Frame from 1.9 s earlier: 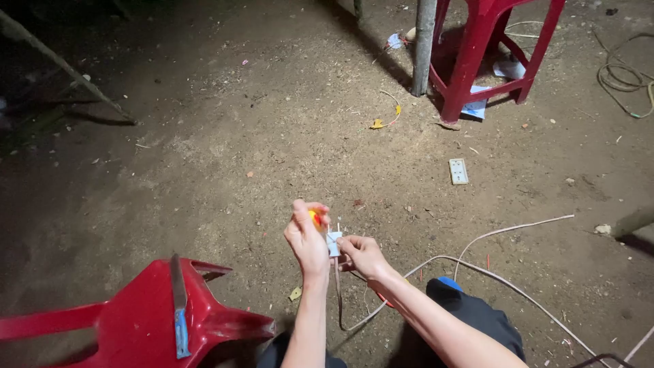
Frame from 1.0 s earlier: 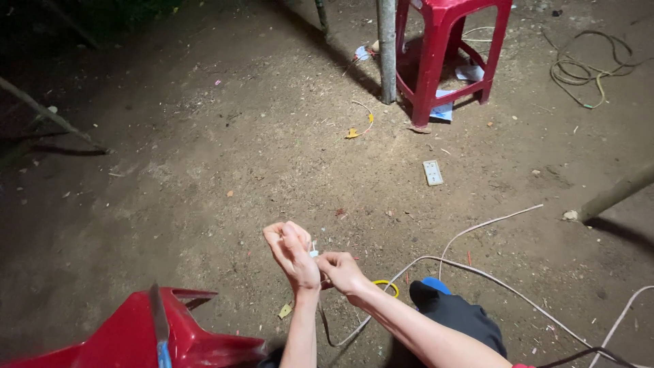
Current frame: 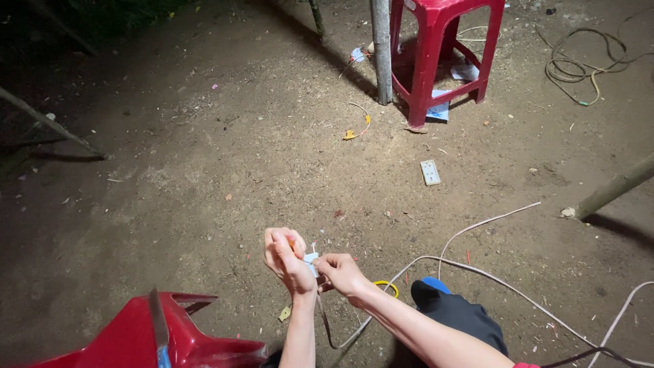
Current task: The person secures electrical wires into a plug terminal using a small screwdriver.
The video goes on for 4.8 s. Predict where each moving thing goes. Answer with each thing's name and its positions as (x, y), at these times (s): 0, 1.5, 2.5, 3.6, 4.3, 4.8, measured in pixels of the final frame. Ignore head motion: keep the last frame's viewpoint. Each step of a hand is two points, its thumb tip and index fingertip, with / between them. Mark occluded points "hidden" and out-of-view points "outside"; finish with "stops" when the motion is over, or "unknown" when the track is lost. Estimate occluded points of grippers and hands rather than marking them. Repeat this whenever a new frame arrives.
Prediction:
left hand: (278, 235)/(293, 245) (289, 231)/(291, 225) (285, 233)/(298, 221) (278, 238)/(282, 231) (294, 236)/(285, 242) (292, 231)/(294, 209)

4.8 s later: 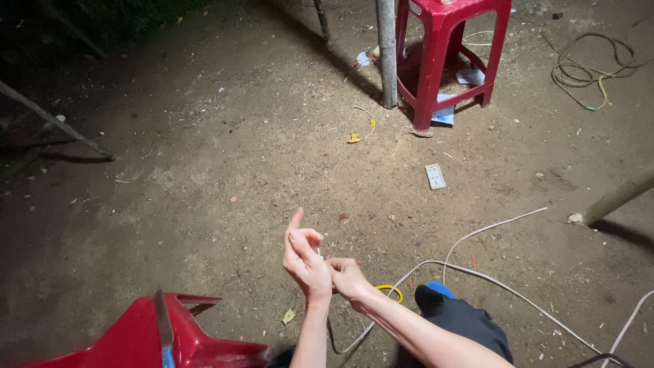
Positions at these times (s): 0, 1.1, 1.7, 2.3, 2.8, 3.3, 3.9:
left hand: (297, 233)/(300, 211) (295, 235)/(301, 228) (290, 233)/(284, 228) (301, 235)/(295, 223) (296, 230)/(293, 217) (305, 236)/(306, 218) (297, 232)/(290, 229)

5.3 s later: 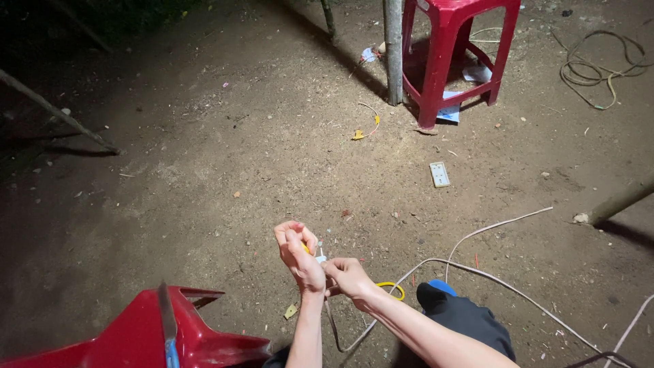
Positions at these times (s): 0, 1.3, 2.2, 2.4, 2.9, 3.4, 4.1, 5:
left hand: (290, 232)/(303, 228) (286, 229)/(288, 222) (292, 231)/(291, 221) (282, 234)/(295, 230) (295, 230)/(287, 219) (306, 228)/(293, 230) (313, 230)/(304, 208) (299, 229)/(284, 221)

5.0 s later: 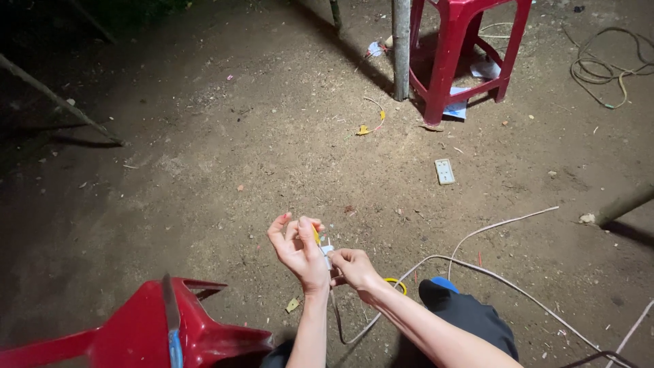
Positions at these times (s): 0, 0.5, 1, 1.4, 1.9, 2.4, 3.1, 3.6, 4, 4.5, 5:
yellow and red screwdriver: (316, 236) (312, 235) (306, 241) (304, 242) (312, 246) (307, 243) (290, 244) (290, 247) (275, 251) (302, 259) (311, 265)
left hand: (305, 223)/(290, 214) (300, 219)/(293, 205) (300, 225)/(292, 203) (298, 227)/(288, 202) (309, 227)/(299, 201) (301, 224)/(303, 213) (277, 220)/(283, 210) (278, 223)/(280, 213) (262, 228)/(264, 217) (319, 240)/(310, 231) (326, 241)/(326, 236)
right hand: (333, 257)/(327, 266) (331, 255)/(326, 265) (334, 247)/(332, 254) (330, 249)/(330, 253) (333, 248)/(332, 254) (326, 259)/(326, 262) (325, 257)/(324, 260) (325, 255)/(324, 258) (326, 254)/(325, 257) (332, 240)/(332, 242) (334, 242)/(334, 238)

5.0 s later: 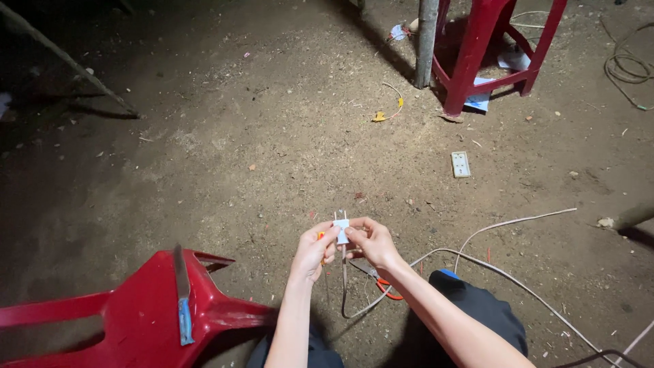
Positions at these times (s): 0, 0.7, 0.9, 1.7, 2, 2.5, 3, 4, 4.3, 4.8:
white two-pin plug with cord: (341, 230) (339, 230) (333, 225) (332, 221) (323, 221) (335, 229) (329, 231) (322, 231) (323, 231) (330, 238)
yellow and red screwdriver: (322, 249) (323, 253) (319, 249) (328, 258) (333, 268) (380, 213) (364, 222) (352, 239) (357, 240) (361, 237)
left hand: (338, 226)/(339, 221) (333, 224)/(336, 223) (325, 220)/(327, 218) (324, 221)/(331, 217) (316, 223)/(318, 213) (327, 226)/(332, 222) (322, 226)/(324, 223) (315, 227)/(316, 223) (317, 229)/(316, 224) (324, 233)/(323, 230)
right hand: (346, 228)/(346, 224) (345, 230)/(346, 225) (351, 227)/(350, 223) (333, 267)/(337, 269) (351, 292)/(350, 293) (364, 217)/(361, 218) (359, 219)/(353, 218) (352, 244)/(341, 241) (354, 245)/(342, 239) (353, 234)/(348, 224)

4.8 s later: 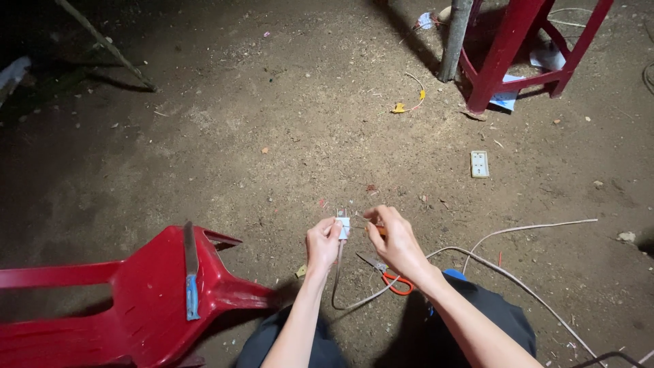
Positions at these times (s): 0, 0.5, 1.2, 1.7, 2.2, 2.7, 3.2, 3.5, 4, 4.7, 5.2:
yellow and red screwdriver: (376, 230) (363, 232) (365, 233) (364, 238) (365, 237) (365, 233) (364, 233) (359, 237) (364, 231) (359, 238) (362, 241)
left hand: (337, 222)/(336, 219) (340, 225)/(338, 221) (343, 228)/(341, 225) (342, 232)/(339, 226) (345, 238)/(344, 225) (346, 236)/(345, 221) (342, 235)/(343, 219) (342, 235)/(341, 220) (335, 228)/(336, 214) (334, 224)/(333, 205) (333, 223)/(332, 205)
right hand: (369, 226)/(364, 216) (365, 223)/(370, 219) (366, 236)/(365, 223) (369, 242)/(364, 233) (369, 242)/(363, 230) (366, 228)/(369, 225) (366, 236)/(361, 224) (361, 239)/(359, 232) (364, 235)/(363, 222) (354, 241)/(358, 237) (360, 247)/(360, 244)

